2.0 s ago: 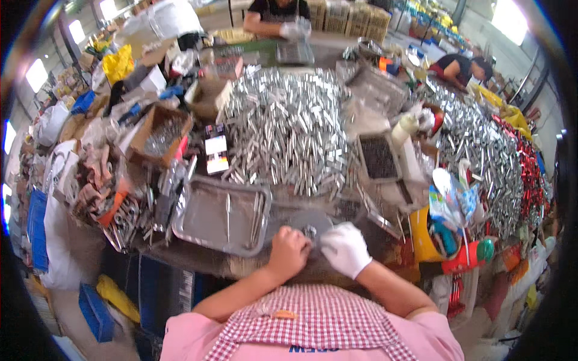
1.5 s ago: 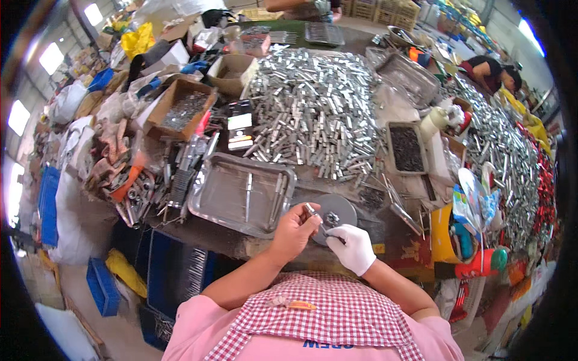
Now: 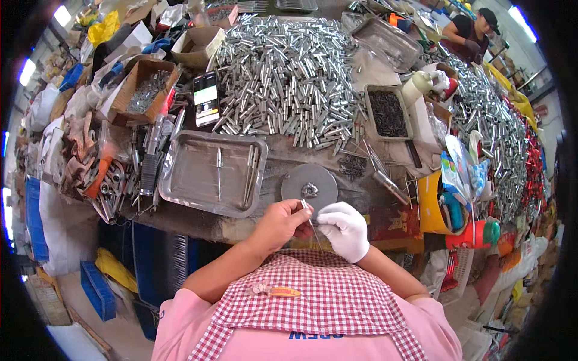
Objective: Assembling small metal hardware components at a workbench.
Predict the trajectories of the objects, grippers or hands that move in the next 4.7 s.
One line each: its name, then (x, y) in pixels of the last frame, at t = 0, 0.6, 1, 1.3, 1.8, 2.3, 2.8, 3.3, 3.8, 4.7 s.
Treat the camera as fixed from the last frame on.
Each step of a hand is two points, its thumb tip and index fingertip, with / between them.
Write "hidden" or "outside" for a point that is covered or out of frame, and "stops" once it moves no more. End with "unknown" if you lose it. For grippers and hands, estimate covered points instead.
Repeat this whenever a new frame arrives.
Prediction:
silver metal cylinder with thin rod attached: (307, 211) (306, 212) (305, 212) (309, 212) (294, 201) (288, 199) (282, 197) (218, 155) hidden hidden
silver metal cylinder with thin rod attached: (219, 159) (219, 159) (219, 159) (219, 159) (219, 159) (219, 159) (219, 159) (219, 159) (243, 157) hidden
left hand: (308, 211)/(312, 212) (309, 216)/(311, 217) (312, 221)/(311, 213) (313, 224)/(313, 213) (306, 209)/(301, 191) (302, 218)/(302, 211) (293, 203)/(284, 183) (217, 160)/(212, 157) (245, 164)/(236, 161) (240, 164)/(231, 153)
right hand: (321, 224)/(319, 218) (313, 232)/(315, 228) (312, 240)/(314, 228) (315, 238)/(314, 236) (314, 219)/(314, 218) (320, 218)/(319, 214) (307, 215)/(305, 210) (324, 212)/(320, 207) (328, 213)/(324, 208) (379, 160)/(380, 159)

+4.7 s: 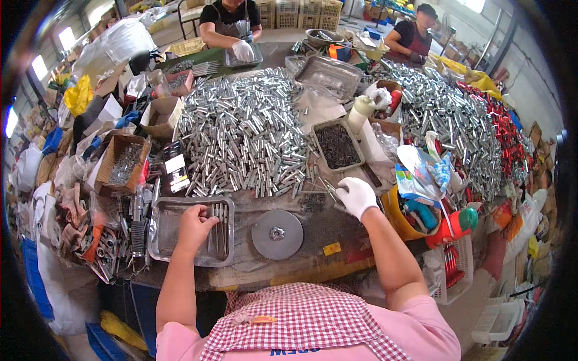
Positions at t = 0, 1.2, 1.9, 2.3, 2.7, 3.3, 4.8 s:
silver metal cylinder: hidden (256, 205) (280, 244) (281, 247) (279, 248) (283, 247) hidden
thin metal rod: (332, 187) (303, 221) (293, 243) (292, 245) (303, 240) (299, 242) hidden
left hand: (216, 220)/(206, 212) (260, 207)/(257, 202) (279, 248)/(278, 239) (280, 253)/(278, 246) (279, 250)/(276, 246) (283, 251)/(281, 246) (282, 252)/(281, 246)
right hand: (338, 190)/(340, 188) (312, 224)/(308, 220) (302, 244)/(300, 241) (304, 241)/(303, 234) (308, 208)/(308, 208) (307, 238)/(307, 235) (290, 247)/(292, 246)

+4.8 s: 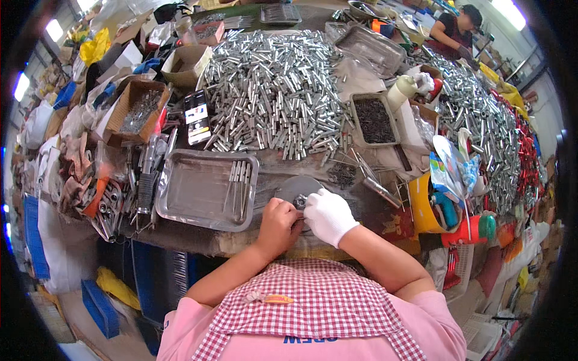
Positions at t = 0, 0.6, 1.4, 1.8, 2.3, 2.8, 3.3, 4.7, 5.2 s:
silver metal cylinder: hidden hidden (302, 217) (302, 217) (301, 219) (302, 218) (273, 204) hidden hidden
thin metal rod: hidden hidden (323, 213) (316, 215) (330, 212) (324, 212) (294, 215) hidden hidden
thick steel bar tool: (382, 192) (382, 192) (379, 191) (337, 219) (324, 228) (365, 208) (383, 195) stops
left hand: (301, 222)/(301, 216) (301, 220)/(299, 213) (300, 221)/(298, 218) (302, 221)/(299, 216) (302, 223)/(300, 216) (302, 221)/(301, 215) (281, 211)/(280, 201) (247, 147)/(232, 143) (243, 160)/(242, 154)
right hand: (310, 219)/(312, 218) (308, 227)/(307, 219) (375, 200)/(386, 178) (336, 231)/(343, 202) (329, 240)/(331, 214) (362, 222)/(368, 201) (299, 225)/(299, 219) (388, 159)/(390, 157) (350, 194)/(347, 188)

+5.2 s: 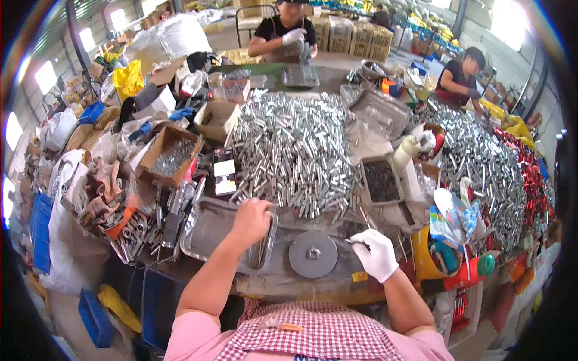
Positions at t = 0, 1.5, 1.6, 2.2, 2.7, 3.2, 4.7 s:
silver metal cylinder: (270, 208) (315, 267) (311, 261) (311, 266) (315, 264) hidden (293, 255)
thin metal rod: (354, 242) (327, 268) (331, 263) (332, 263) (327, 264) hidden (311, 263)
left hand: (263, 212)/(262, 207) (312, 271)/(313, 265) (309, 265)/(309, 259) (309, 269)/(307, 265) (311, 268)/(310, 262) (309, 269)/(309, 264) (300, 256)/(298, 249)
right hand: (355, 245)/(353, 240) (329, 270)/(328, 267) (338, 246)/(336, 240) (343, 234)/(344, 236) (325, 267)/(324, 262) (318, 267)/(318, 266) (317, 267)/(315, 264)

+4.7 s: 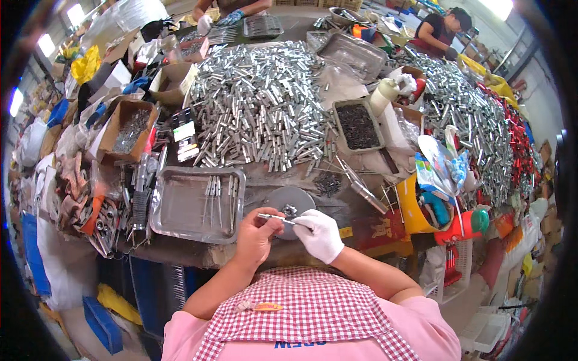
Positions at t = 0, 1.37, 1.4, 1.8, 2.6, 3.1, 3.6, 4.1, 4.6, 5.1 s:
silver metal cylinder: (270, 217) (206, 188) stops
thin metal rod: (292, 223) (206, 211) stops
thin metal rod: hidden hidden hidden (329, 182) (309, 202) (322, 196) (323, 197) (325, 199) hidden hidden
left hand: (276, 217)/(274, 209) (203, 161)/(198, 157) (202, 160)/(197, 155) (204, 158)/(206, 155) (254, 178)/(244, 172) (220, 168)/(196, 156) (217, 168)/(190, 158) (218, 166)/(191, 158) (59, 174)/(98, 157) unknown
right hand: (296, 227)/(294, 225) (363, 172)/(366, 169) (361, 173)/(364, 170) (339, 184)/(336, 180) (309, 202)/(306, 205) (327, 200)/(325, 199) (328, 200)/(326, 200) (329, 203)/(327, 202) (329, 204)/(328, 203) (326, 201)/(323, 200)

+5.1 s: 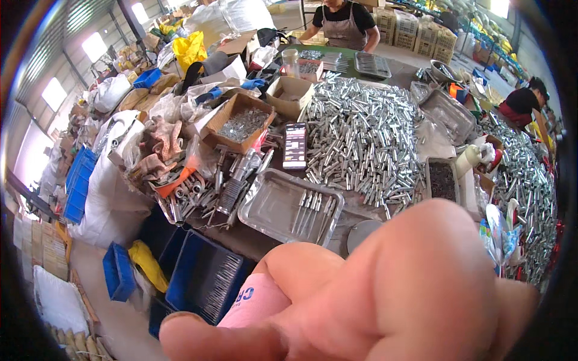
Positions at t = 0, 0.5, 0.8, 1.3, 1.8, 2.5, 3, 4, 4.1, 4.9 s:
silver metal cylinder: hidden hidden hidden hidden hidden (367, 224) (371, 250) (371, 257) (369, 254) (365, 254)
thin metal rod: hidden hidden hidden hidden hidden (389, 246) (383, 254) (381, 260) (378, 255) (378, 252)
left hand: (232, 226)/(397, 217) (221, 268)/(334, 274) outside (352, 184)/(375, 184) (376, 201)/(361, 190) (369, 224)/(370, 219) (368, 250)/(369, 247) (366, 262)/(371, 255) (364, 256)/(367, 250) (360, 258)/(363, 252)
right hand: (398, 243)/(396, 243) (399, 244)/(397, 243) (399, 246)/(398, 244) (398, 246)/(396, 246) (394, 244)/(392, 242) (393, 251)/(393, 248) (388, 258)/(388, 254) (384, 263)/(383, 260) (383, 260)/(382, 255) (395, 253)/(392, 246)

